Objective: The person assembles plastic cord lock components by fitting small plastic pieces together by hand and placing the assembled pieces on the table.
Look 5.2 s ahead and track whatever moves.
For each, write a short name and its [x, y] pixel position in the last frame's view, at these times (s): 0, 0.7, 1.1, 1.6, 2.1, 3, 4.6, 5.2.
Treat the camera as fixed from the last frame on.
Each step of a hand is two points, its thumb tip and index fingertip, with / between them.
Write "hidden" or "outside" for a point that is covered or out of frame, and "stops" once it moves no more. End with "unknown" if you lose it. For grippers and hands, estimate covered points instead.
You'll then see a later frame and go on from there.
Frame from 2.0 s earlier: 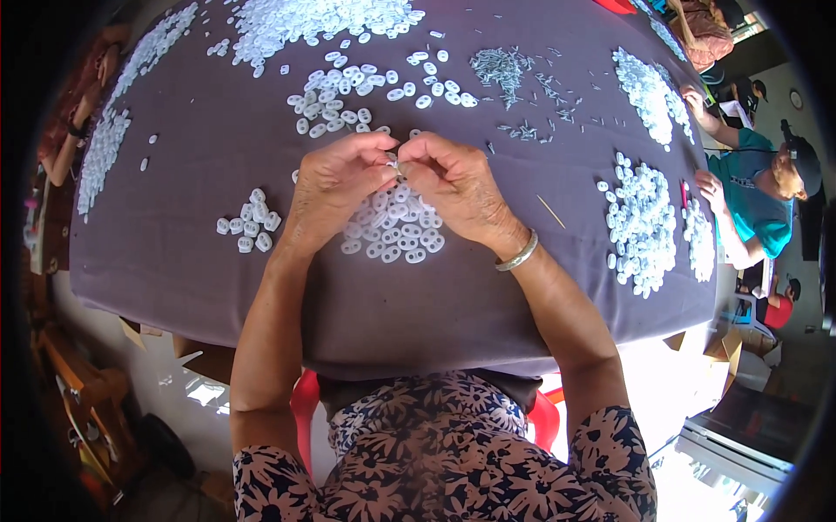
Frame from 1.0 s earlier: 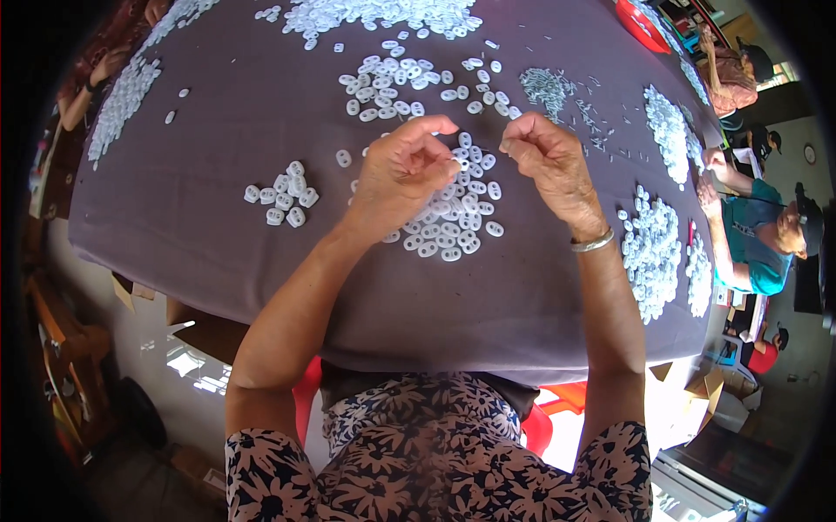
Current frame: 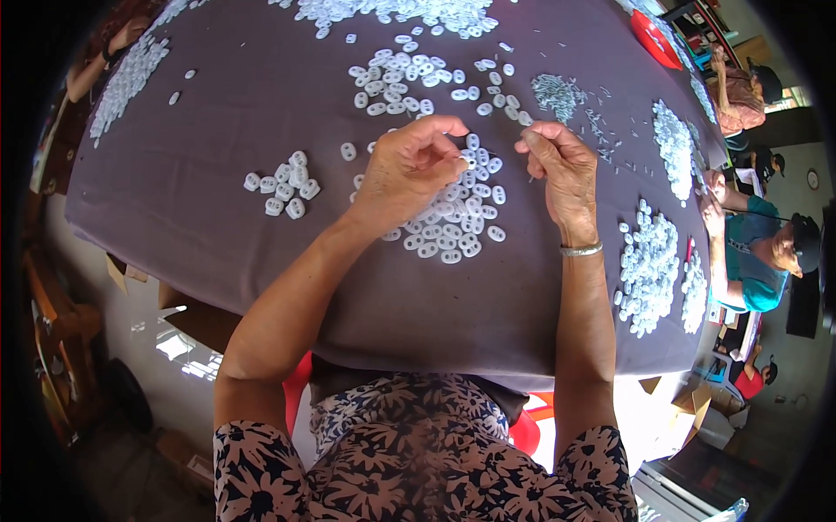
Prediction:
small white plastic cord lock plunger: [469, 161] [471, 170] [469, 173] [463, 167] [446, 135] [449, 145] [468, 170] [465, 173]
tiny metal spring: [524, 134] [470, 162] [465, 165] hidden hidden hidden hidden hidden
left hand: [462, 163]/[465, 133] [467, 170]/[473, 138] [465, 172]/[465, 130] [459, 167]/[457, 118] [440, 139]/[433, 95] [441, 147]/[440, 109] [460, 170]/[461, 126] [458, 175]/[463, 132]
right hand: [528, 136]/[524, 132] [477, 152]/[475, 160] [469, 158]/[474, 164] [490, 135]/[486, 134] [506, 155]/[507, 149] [499, 163]/[508, 162] [489, 144]/[484, 137] [482, 152]/[481, 145]

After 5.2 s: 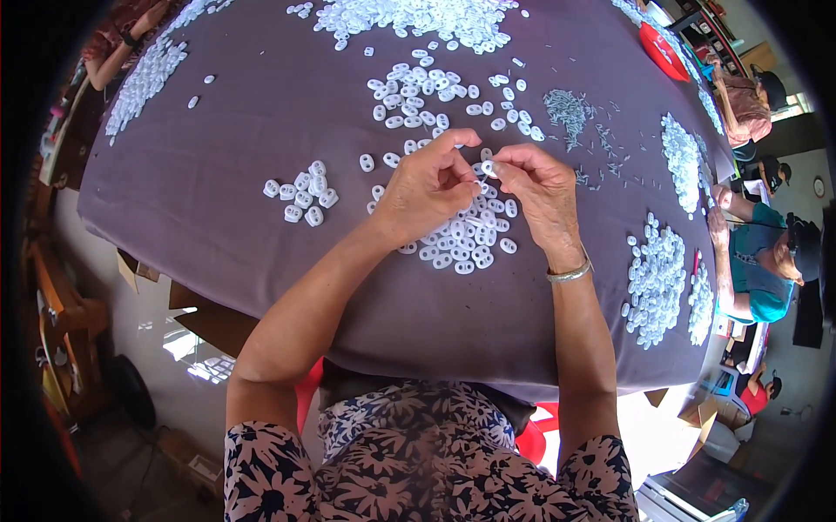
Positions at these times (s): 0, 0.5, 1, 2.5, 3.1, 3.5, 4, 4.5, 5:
white oval two-hole cord lock housing: [490, 168] [487, 170] [478, 177] [487, 201] [477, 194] [347, 175] hidden hidden hidden
left hand: [473, 189]/[478, 147] [473, 191]/[479, 148] [471, 188]/[475, 147] [485, 195]/[495, 164] [474, 185]/[485, 160] [349, 164]/[350, 159] [413, 158]/[412, 140] [438, 146]/[436, 133] [448, 157]/[447, 147]
right hand: [496, 166]/[495, 160] [494, 169]/[494, 162] [484, 182]/[483, 174] [471, 207]/[494, 199] [479, 199]/[501, 204] [543, 153]/[542, 154] [497, 171]/[498, 157] [490, 172]/[492, 167] [520, 159]/[524, 160]

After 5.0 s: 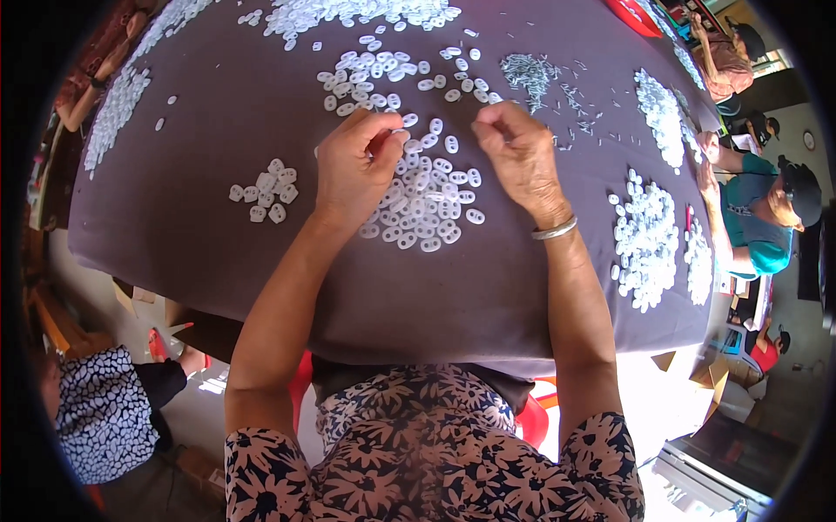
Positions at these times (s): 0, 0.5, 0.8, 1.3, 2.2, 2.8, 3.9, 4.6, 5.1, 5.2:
left hand: [404, 135]/[401, 124] [407, 125]/[401, 125] [404, 116]/[388, 153] [401, 119]/[386, 146] [338, 91]/[341, 86] [286, 90]/[295, 80] [315, 87]/[324, 82] [411, 134]/[407, 100] [418, 138]/[411, 103] [417, 138]/[415, 106]
right hand: [481, 127]/[485, 127] [514, 132]/[512, 127] [501, 156]/[499, 152] [487, 157]/[491, 147] [449, 159]/[441, 137] [433, 163]/[432, 156] [390, 139]/[387, 132] [428, 126]/[422, 128] [436, 135]/[426, 125] [436, 139]/[425, 125]

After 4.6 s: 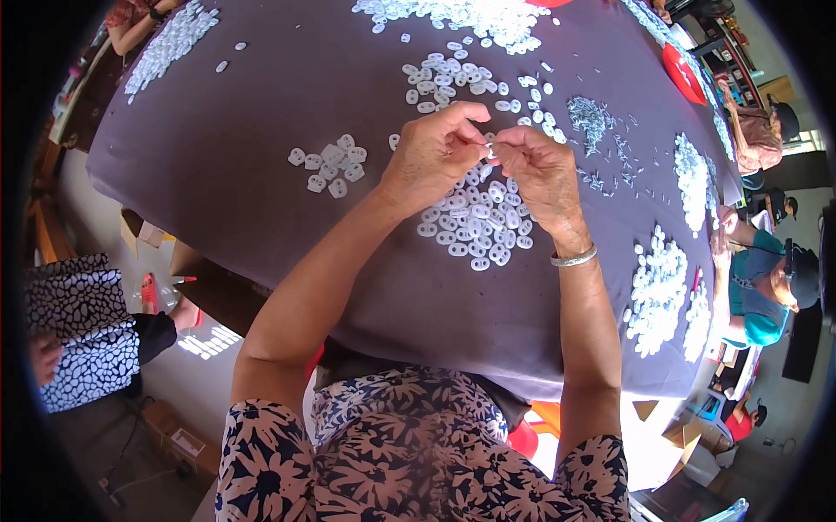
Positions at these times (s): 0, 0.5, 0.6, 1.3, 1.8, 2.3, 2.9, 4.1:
small white plastic cord lock plunger: [489, 151] [497, 157] [498, 159] [503, 162] [509, 168] [500, 151] [489, 155] [502, 167]
left hand: [483, 149]/[487, 116] [493, 154]/[491, 120] [493, 154]/[494, 124] [498, 156]/[500, 129] [504, 153]/[509, 136] [493, 140]/[496, 119] [488, 159]/[490, 127] [495, 168]/[501, 129]
right hand: [499, 145]/[493, 145] [508, 156]/[500, 144] [507, 159]/[500, 144] [510, 157]/[504, 150] [509, 145]/[510, 140] [522, 142]/[512, 146] [502, 152]/[495, 160] [553, 171]/[556, 172]

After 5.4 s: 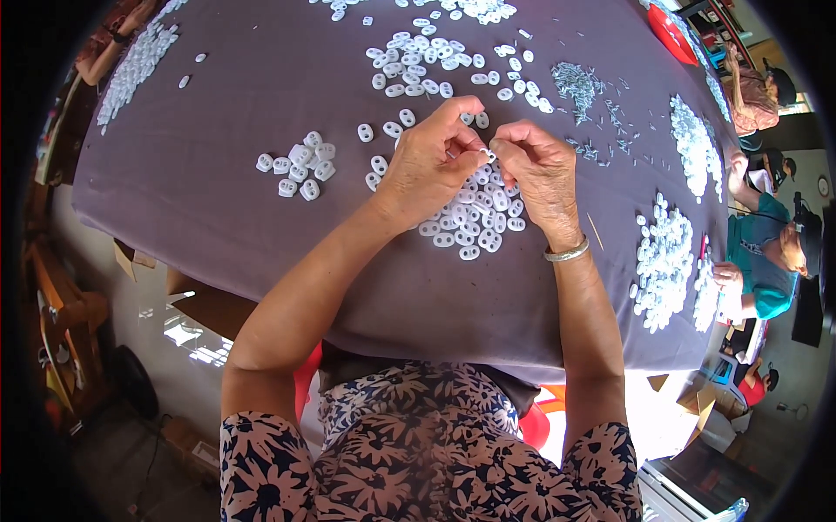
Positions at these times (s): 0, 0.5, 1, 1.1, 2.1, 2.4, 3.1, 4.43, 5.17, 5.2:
small white plastic cord lock plunger: [489, 155] [485, 157] [473, 137] [462, 118] [461, 127] [467, 132] [489, 167] [482, 162] hidden hidden
white oval two-hole cord lock housing: hidden hidden [498, 162] [498, 162] [500, 163] [509, 167] [499, 143] [485, 147] [488, 155] [489, 154]
left hand: [483, 157]/[481, 115] [481, 157]/[476, 113] [468, 135]/[463, 133] [455, 123]/[448, 102] [453, 128]/[450, 90] [457, 133]/[454, 92] [482, 167]/[482, 120] [475, 159]/[469, 112] [487, 157]/[489, 126] [486, 156]/[486, 124]
right hand: [497, 142]/[495, 143] [490, 145]/[487, 147] [522, 120]/[518, 116] [545, 118]/[542, 115] [505, 165]/[503, 153] [507, 170]/[511, 161] [510, 137]/[500, 131] [480, 171]/[481, 138] stops

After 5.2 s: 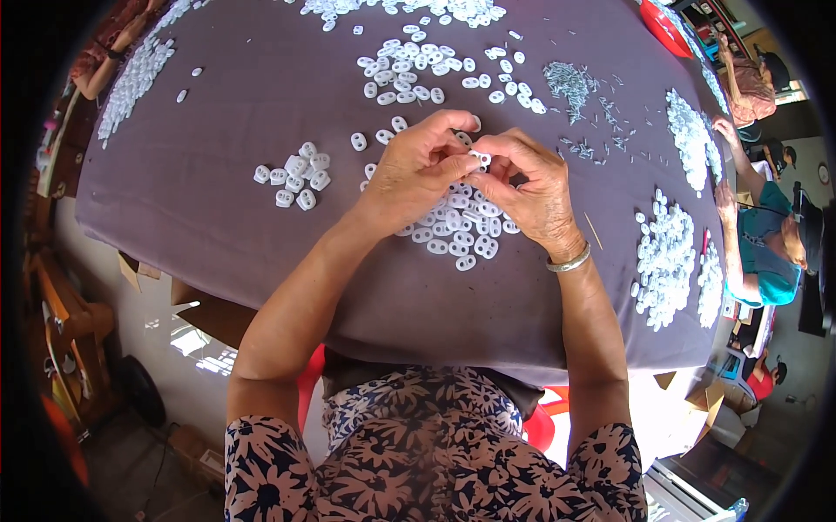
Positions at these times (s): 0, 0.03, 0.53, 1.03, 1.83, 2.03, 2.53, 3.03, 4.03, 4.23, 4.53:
white oval two-hole cord lock housing: [479, 159] [480, 158] [481, 175] [477, 181] [369, 132] hidden hidden hidden hidden hidden hidden
small white plastic cord lock plunger: hidden hidden hidden hidden hidden hidden hidden hidden [463, 166] [458, 170] [469, 150]
left hand: [480, 161]/[480, 129] [478, 160]/[478, 128] [475, 173]/[485, 136] [472, 176]/[495, 139] [356, 122]/[367, 118] [290, 156]/[296, 149] [387, 145]/[395, 135] [429, 135]/[438, 117] [425, 138]/[445, 107] [427, 142]/[449, 111] [449, 153]/[461, 125]
right hand: [475, 177]/[477, 144] [474, 177]/[478, 142] [463, 191]/[489, 174] [458, 188]/[484, 182] [574, 118]/[555, 138] [543, 121]/[538, 134] [488, 149]/[488, 142] [464, 163]/[472, 156] [471, 168]/[480, 161] [465, 173]/[476, 168] [472, 158]/[480, 155]

